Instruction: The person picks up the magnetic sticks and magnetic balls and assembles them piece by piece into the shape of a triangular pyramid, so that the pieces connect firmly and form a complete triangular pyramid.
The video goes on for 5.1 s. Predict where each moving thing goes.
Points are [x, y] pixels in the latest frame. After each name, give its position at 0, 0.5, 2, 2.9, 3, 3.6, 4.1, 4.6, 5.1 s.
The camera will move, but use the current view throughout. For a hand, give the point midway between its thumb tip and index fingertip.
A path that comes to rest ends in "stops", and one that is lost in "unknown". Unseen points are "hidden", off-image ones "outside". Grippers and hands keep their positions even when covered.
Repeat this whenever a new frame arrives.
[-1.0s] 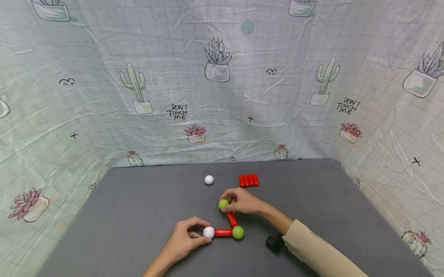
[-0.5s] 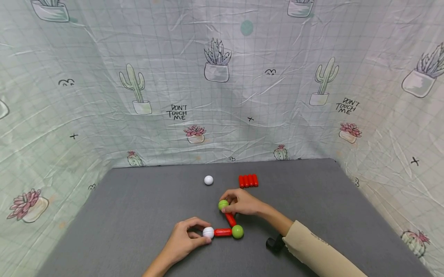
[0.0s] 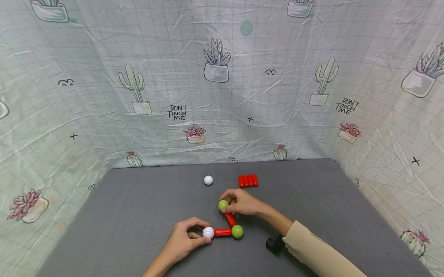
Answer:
right hand: [220, 207] [220, 208] [235, 191] [255, 176] stops

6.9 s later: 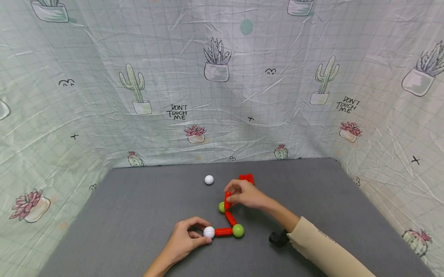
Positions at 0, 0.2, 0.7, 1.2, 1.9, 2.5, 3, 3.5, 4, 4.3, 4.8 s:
red magnetic stick: [228, 201] [223, 206] [216, 216] stops
right hand: [225, 197] [221, 201] [214, 212] [212, 215] [217, 210] [231, 219] stops

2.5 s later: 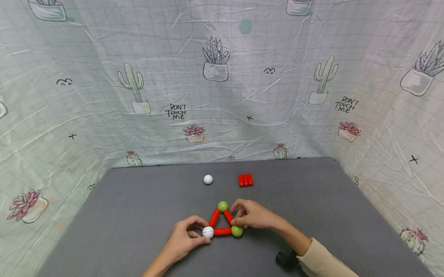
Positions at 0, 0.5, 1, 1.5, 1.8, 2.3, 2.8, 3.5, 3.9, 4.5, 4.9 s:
right hand: [230, 219] [230, 219] [231, 219] [232, 218] [232, 219] [232, 219] [232, 219] [230, 219] [234, 211] [245, 189] [250, 179]

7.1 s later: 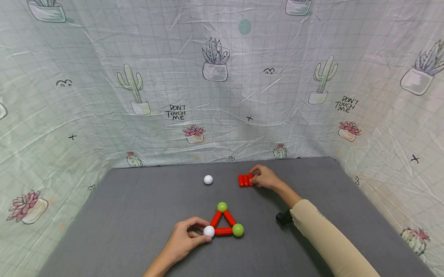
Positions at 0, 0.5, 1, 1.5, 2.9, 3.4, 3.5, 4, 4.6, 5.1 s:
red magnetic stick: [251, 179] [251, 179] [252, 179] [252, 180] [245, 194] [241, 207] [239, 210] [237, 218] stops
right hand: [250, 177] [250, 178] [250, 178] [250, 178] [243, 193] [239, 207] [238, 210] [235, 219] [234, 222] [232, 221]

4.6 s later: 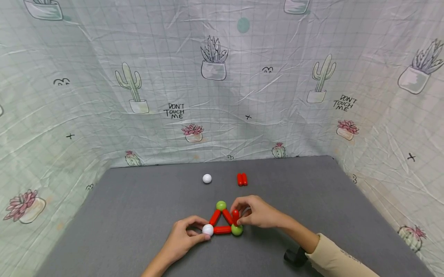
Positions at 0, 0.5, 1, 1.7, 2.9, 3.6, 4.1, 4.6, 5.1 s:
right hand: [233, 221] [230, 219] [232, 219] [238, 197] [244, 175] [243, 177] [244, 177] [245, 178] [240, 181]

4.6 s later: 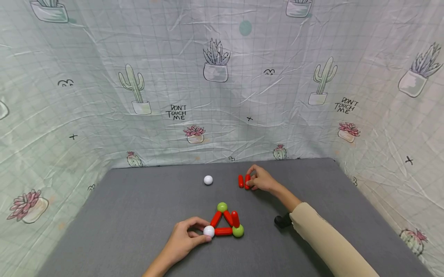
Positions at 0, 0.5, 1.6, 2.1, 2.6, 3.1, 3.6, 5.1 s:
red magnetic stick: [248, 182] [243, 185] [222, 199] stops
right hand: [246, 180] [241, 182] [220, 201] [221, 202] [220, 202] [226, 194] [239, 176] [240, 181]

